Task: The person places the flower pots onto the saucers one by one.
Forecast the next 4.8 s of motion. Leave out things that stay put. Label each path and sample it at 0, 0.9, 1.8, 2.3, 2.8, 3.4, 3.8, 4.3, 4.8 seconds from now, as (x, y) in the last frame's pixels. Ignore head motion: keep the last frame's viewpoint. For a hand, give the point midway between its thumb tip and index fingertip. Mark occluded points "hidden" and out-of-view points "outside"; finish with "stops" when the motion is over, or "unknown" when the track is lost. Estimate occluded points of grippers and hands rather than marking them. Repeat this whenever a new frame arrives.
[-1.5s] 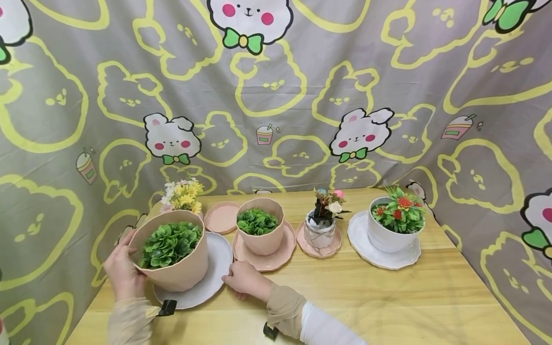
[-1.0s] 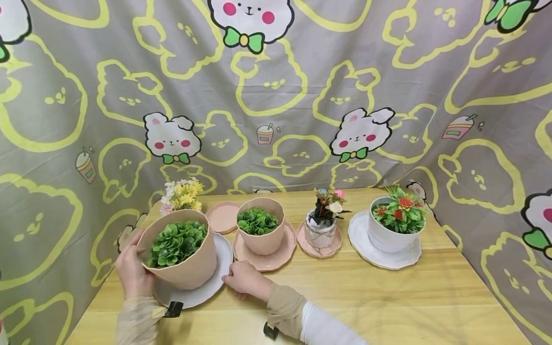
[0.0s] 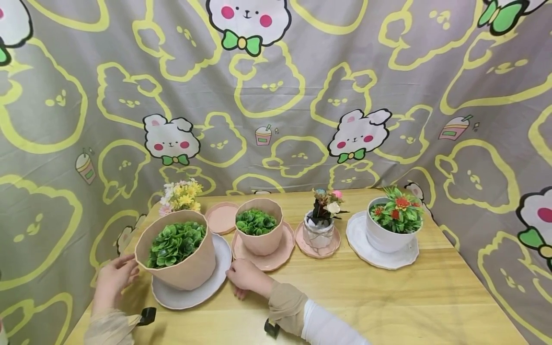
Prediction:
large peach pot with green plant: (178, 250) (178, 250) (151, 254) (128, 257) (125, 257) (119, 257) stops
large pale gray saucer: (191, 271) (192, 271) (168, 274) (147, 276) (144, 276) (139, 276) stops
left hand: (137, 258) (150, 279) (128, 289) (107, 299) unknown
right hand: (228, 281) (226, 281) (205, 282) (212, 279) (216, 275) (213, 263) (215, 264) (221, 267) (223, 272)

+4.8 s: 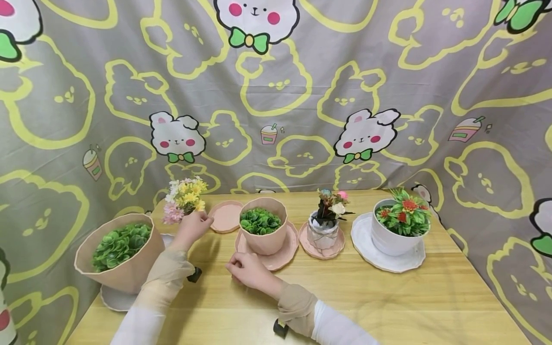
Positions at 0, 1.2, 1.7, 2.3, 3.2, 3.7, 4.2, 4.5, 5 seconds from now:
small pink saucer: (226, 217) (224, 222) (220, 229) (215, 239) (212, 253) stops
left hand: (209, 223) (207, 234) (203, 244) (194, 254) (188, 262) (185, 243) (185, 227) (188, 223) (187, 219)

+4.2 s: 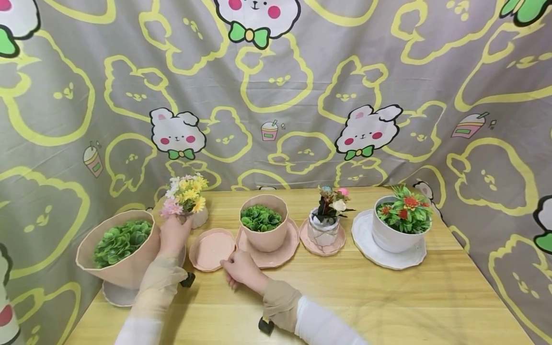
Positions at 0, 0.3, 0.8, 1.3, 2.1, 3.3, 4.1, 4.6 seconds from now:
small white pot with yellow, pink and white daisies: (190, 203) (190, 203) (189, 203) (189, 203) (189, 202) (196, 195) (197, 203) (198, 213)
left hand: (186, 224) (189, 220) (188, 216) (185, 213) (184, 213) (192, 201) (194, 207) (192, 217)

